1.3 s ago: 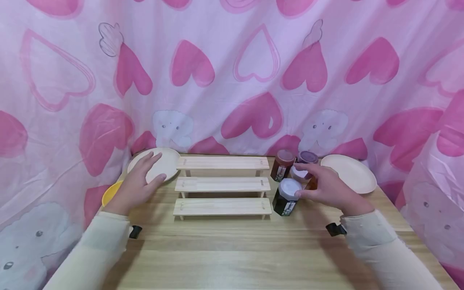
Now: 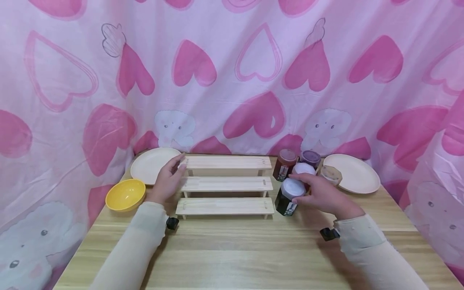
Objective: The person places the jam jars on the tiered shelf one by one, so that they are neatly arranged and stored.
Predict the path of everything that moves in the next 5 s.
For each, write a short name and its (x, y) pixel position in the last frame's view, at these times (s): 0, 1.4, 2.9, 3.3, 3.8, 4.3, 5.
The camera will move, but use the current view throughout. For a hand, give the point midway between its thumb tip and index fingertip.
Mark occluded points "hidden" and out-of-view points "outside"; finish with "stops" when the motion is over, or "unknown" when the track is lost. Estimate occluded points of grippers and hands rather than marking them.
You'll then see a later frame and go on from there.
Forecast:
dark jam jar with white lid: (289, 197) (290, 192) (267, 152) (265, 151) (263, 150) (263, 151) (254, 150)
right hand: (293, 190) (293, 185) (266, 140) (265, 137) (263, 136) (263, 135) (254, 135)

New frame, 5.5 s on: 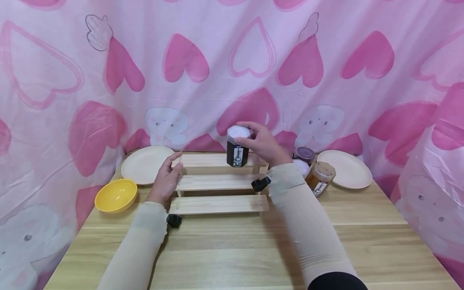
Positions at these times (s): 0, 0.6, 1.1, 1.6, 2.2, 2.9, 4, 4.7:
dark jam jar with white lid: (238, 147) (224, 146) (212, 146) (202, 146) (193, 145) stops
right hand: (236, 133) (221, 131) (209, 131) (197, 130) (188, 130) (199, 128) (283, 142) (295, 158)

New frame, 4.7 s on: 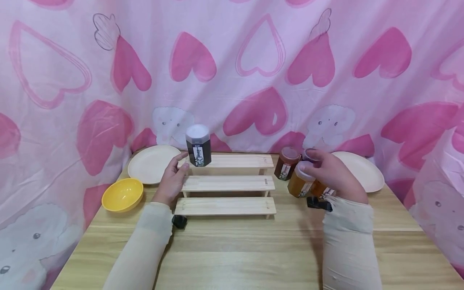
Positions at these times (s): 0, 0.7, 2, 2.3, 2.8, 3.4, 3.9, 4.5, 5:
orange jam jar with white lid: (302, 180) (303, 180) (300, 182) (299, 172) (287, 158) (274, 155) (271, 152) (266, 150) (261, 148)
right hand: (304, 160) (306, 171) (303, 174) (303, 162) (295, 145) (281, 142) (281, 140) (276, 140) (272, 141)

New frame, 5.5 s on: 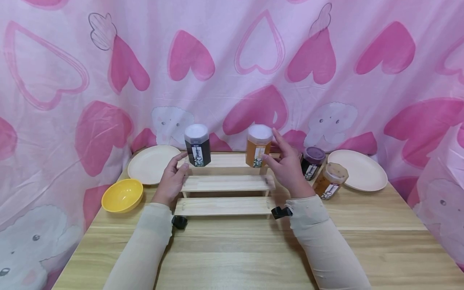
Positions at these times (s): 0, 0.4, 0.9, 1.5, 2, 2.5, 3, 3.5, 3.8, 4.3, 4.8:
amber jam jar with speckled tan lid: (330, 181) (330, 181) (330, 181) (330, 181) (329, 180) (325, 181) (301, 184) (295, 185) (295, 185) (299, 173) (276, 174)
right hand: (269, 141) (266, 142) (267, 141) (304, 145) (332, 160) (325, 171) (303, 175) (298, 178) (298, 177) (304, 164) (280, 164)

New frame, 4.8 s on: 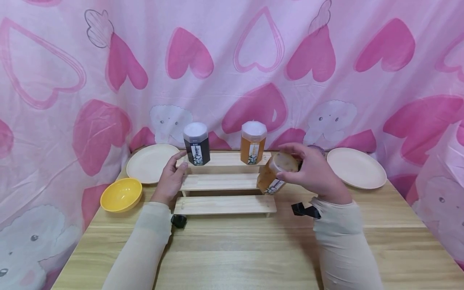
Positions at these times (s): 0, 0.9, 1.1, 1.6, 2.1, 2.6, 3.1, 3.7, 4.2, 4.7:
amber jam jar with speckled tan lid: (277, 173) (266, 175) (261, 174) (245, 175) (236, 175) (230, 173) (226, 171) stops
right hand: (280, 163) (272, 165) (267, 164) (250, 165) (240, 163) (234, 162) (232, 160) (236, 156) (275, 138) (314, 131)

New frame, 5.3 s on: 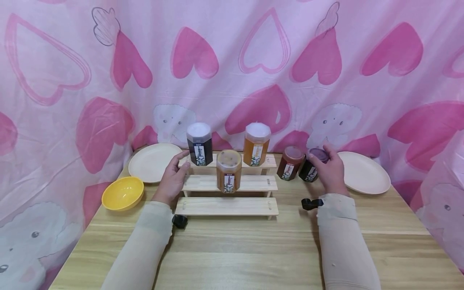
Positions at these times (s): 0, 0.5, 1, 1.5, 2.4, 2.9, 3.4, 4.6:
dark jam jar with purple lid: (312, 165) (314, 167) (314, 168) (317, 172) (293, 186) (271, 196) (264, 198) (257, 197)
right hand: (320, 148) (320, 152) (319, 155) (320, 156) (291, 174) (269, 187) (265, 191) (257, 188)

